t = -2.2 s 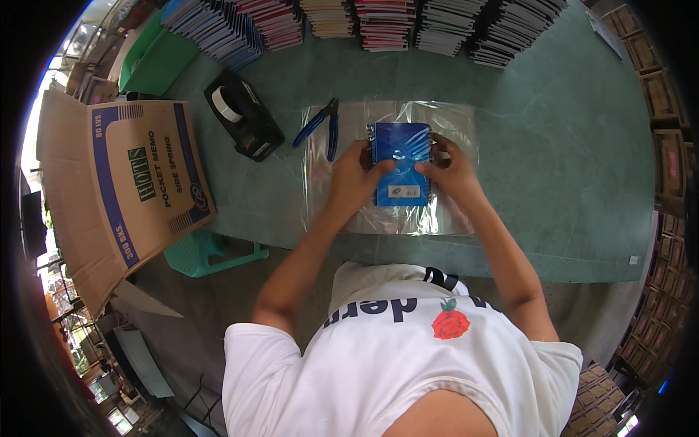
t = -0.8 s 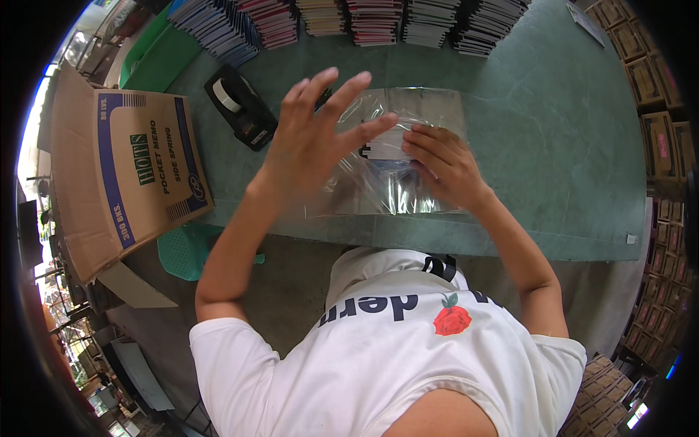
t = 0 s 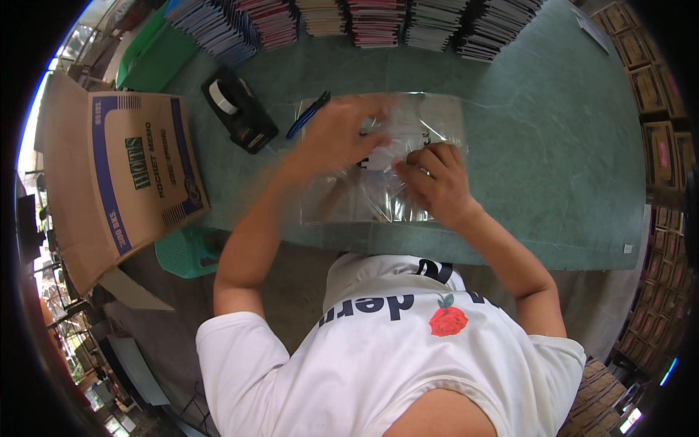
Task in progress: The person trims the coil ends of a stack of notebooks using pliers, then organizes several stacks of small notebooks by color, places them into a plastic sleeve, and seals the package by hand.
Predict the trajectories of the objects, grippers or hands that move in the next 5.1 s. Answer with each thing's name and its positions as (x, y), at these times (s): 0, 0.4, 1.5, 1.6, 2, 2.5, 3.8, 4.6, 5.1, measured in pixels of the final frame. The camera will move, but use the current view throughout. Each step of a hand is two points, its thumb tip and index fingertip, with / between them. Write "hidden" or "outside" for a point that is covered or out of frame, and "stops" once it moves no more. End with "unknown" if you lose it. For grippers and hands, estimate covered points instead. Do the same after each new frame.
plastic-wrapped stack of notebooks: (393, 156) (396, 149) (390, 151) (390, 147) (388, 149) (386, 147) (427, 143) (421, 148) (418, 146)
left hand: (382, 137)/(391, 109) (390, 157)/(386, 122) (332, 156)/(329, 142) (252, 125)/(251, 124) (249, 140)/(253, 144) (392, 160)/(384, 169) (432, 157)/(412, 116) (399, 210)/(431, 188) (408, 148)/(419, 145)
right hand: (407, 180)/(400, 167) (402, 172)/(408, 156) (409, 166)/(384, 146) (411, 163)/(384, 145) (413, 157)/(386, 134) (408, 164)/(386, 129) (420, 160)/(434, 122) (437, 178)/(447, 154) (436, 178)/(421, 158)

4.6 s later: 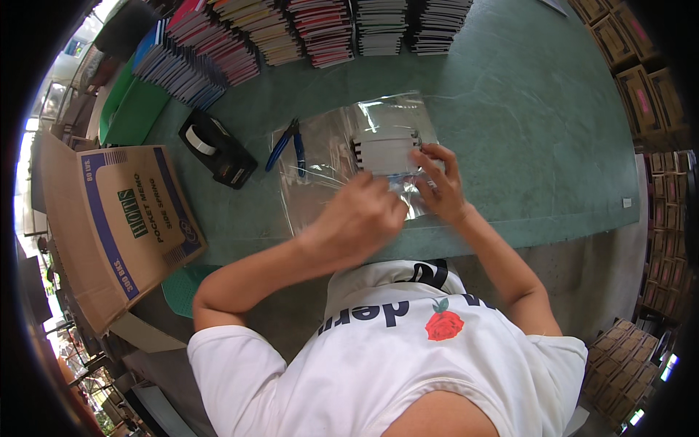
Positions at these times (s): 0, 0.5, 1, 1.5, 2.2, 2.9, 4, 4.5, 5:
plastic-wrapped stack of notebooks: (387, 153) (383, 146) (386, 140) (381, 140) (362, 150) (368, 138) (340, 182) (354, 184) (364, 189)
left hand: (377, 217)/(403, 189) (369, 156)/(379, 150) (365, 153)/(384, 143) (368, 140)/(375, 134) (362, 175)/(371, 154) (370, 161)/(373, 139) (216, 156)/(224, 160) (344, 177)/(350, 185) (370, 177)/(342, 169)
right hand: (411, 178)/(414, 153) (409, 178)/(388, 163) (402, 177)/(380, 156) (402, 173)/(378, 155) (398, 179)/(382, 161) (391, 152)/(378, 130) (387, 167)/(375, 155) (380, 165)/(366, 155) (369, 149)/(363, 122)

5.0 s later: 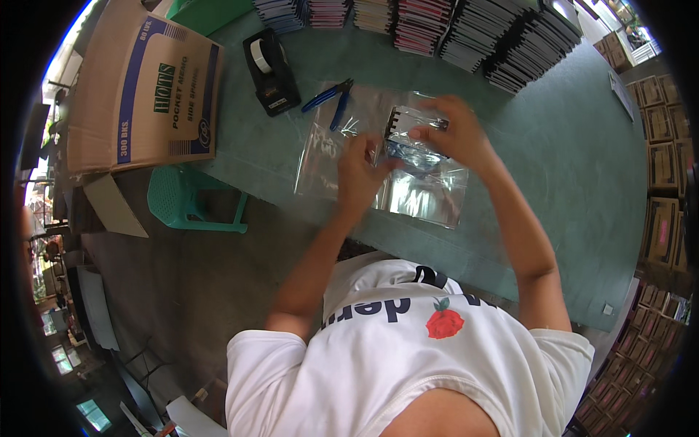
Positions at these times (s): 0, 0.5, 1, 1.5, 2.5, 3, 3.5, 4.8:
plastic-wrapped stack of notebooks: (416, 139) (549, 199) (602, 241) (620, 260) stops
stack of assorted spiral notebooks: hidden hidden hidden hidden outside (359, 29) (381, 42) (403, 51)
left hand: (400, 160)/(379, 141) (499, 263)/(538, 253) (467, 247)/(486, 234) (389, 137)/(391, 115) outside outside outside outside
right hand: (414, 133)/(419, 108) (547, 211)/(537, 198) (580, 244)/(598, 242) (609, 266)/(619, 274) outside outside/(363, 14) (400, 30)/(385, 32) (432, 44)/(410, 39)

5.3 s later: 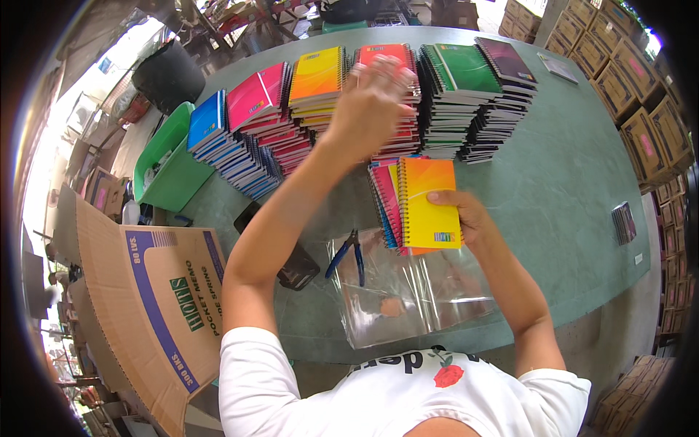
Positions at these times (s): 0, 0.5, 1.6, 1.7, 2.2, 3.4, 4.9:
stack of assorted spiral notebooks: (417, 205) (456, 216) (532, 254) (541, 249) (552, 223) (537, 245) (422, 263)
green spiral notebook: hidden hidden (566, 237) (540, 245) (558, 213) (540, 239) hidden
purple spiral notebook: (506, 60) (506, 60) (506, 60) (506, 60) (538, 194) (521, 226) hidden
purple spiral notebook: hidden hidden hidden hidden (528, 70) (545, 78) hidden
left hand: (412, 113)/(403, 95) (493, 138)/(482, 108) (538, 185)/(563, 190) (540, 160)/(556, 163) (543, 195)/(543, 189) (538, 99)/(545, 87) (427, 291)/(395, 232)
right hand: (433, 191)/(413, 189) (483, 201)/(462, 191) (561, 221)/(535, 222) (561, 230)/(540, 232) (561, 210)/(543, 206) (550, 236)/(529, 226) (425, 293)/(437, 224)

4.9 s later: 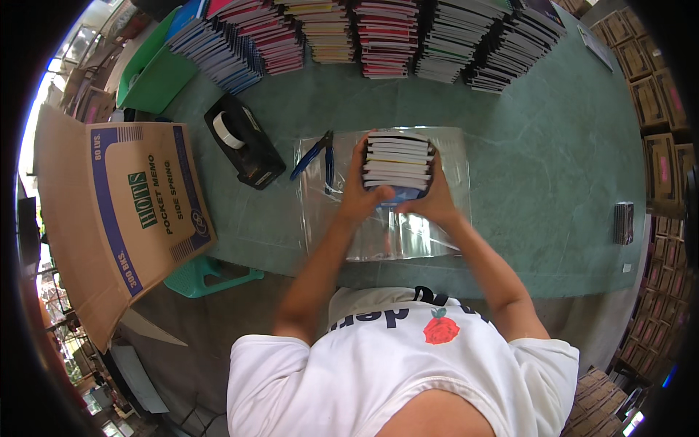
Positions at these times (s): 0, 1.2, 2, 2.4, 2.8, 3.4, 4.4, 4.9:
stack of assorted spiral notebooks: (396, 169) (426, 168) (422, 178) stops
green spiral notebook: hidden hidden (461, 166) (506, 172) (470, 182) (474, 143) (521, 126) (527, 160)
purple spiral notebook: hidden hidden (450, 171) (484, 162) (448, 170) (457, 177) (429, 205) (429, 205)
purple spiral notebook: hidden (427, 153) (425, 147) (430, 106) (439, 109) (403, 102) (417, 174) (413, 174)
left hand: (397, 206)/(374, 133) (377, 185)/(393, 171) (414, 167)/(398, 147) (409, 123)/(401, 112) (411, 115)/(405, 108) (348, 71)/(365, 72) (438, 147)/(448, 132) (335, 169)/(324, 135)
right hand: (396, 209)/(425, 137) (442, 205)/(429, 176) (445, 179)/(452, 180) (488, 185)/(488, 172) (458, 189)/(462, 175) (483, 174)/(479, 159) (521, 138)/(515, 127) (514, 175)/(506, 179)

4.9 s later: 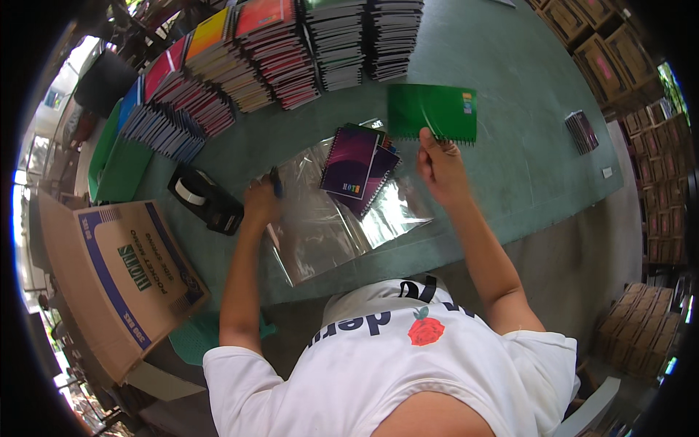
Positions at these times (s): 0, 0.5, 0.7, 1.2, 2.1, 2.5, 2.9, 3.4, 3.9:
blue-handled pliers: (274, 181) (267, 188) (268, 187) (271, 180) (250, 146) (248, 155) (226, 167) (216, 173) (227, 164)
green spiral notebook: (433, 114) (378, 152) (375, 160) (389, 141) (364, 142) (311, 133) (281, 136) (248, 126) (252, 125)
left hand: (287, 199)/(268, 174) (272, 188)/(262, 181) (269, 192)/(262, 184) (275, 179)/(258, 180) (284, 146)/(279, 137) (284, 157)/(273, 143) (263, 163)/(255, 159) (227, 144)/(244, 150) (226, 140)/(258, 142)
right hand: (427, 132)/(423, 139) (403, 143)/(389, 131) (394, 160)/(389, 136) (410, 139)/(398, 131) (362, 126)/(361, 115) (302, 124)/(306, 110) (273, 130)/(276, 117) (242, 124)/(244, 111) (247, 125)/(249, 114)

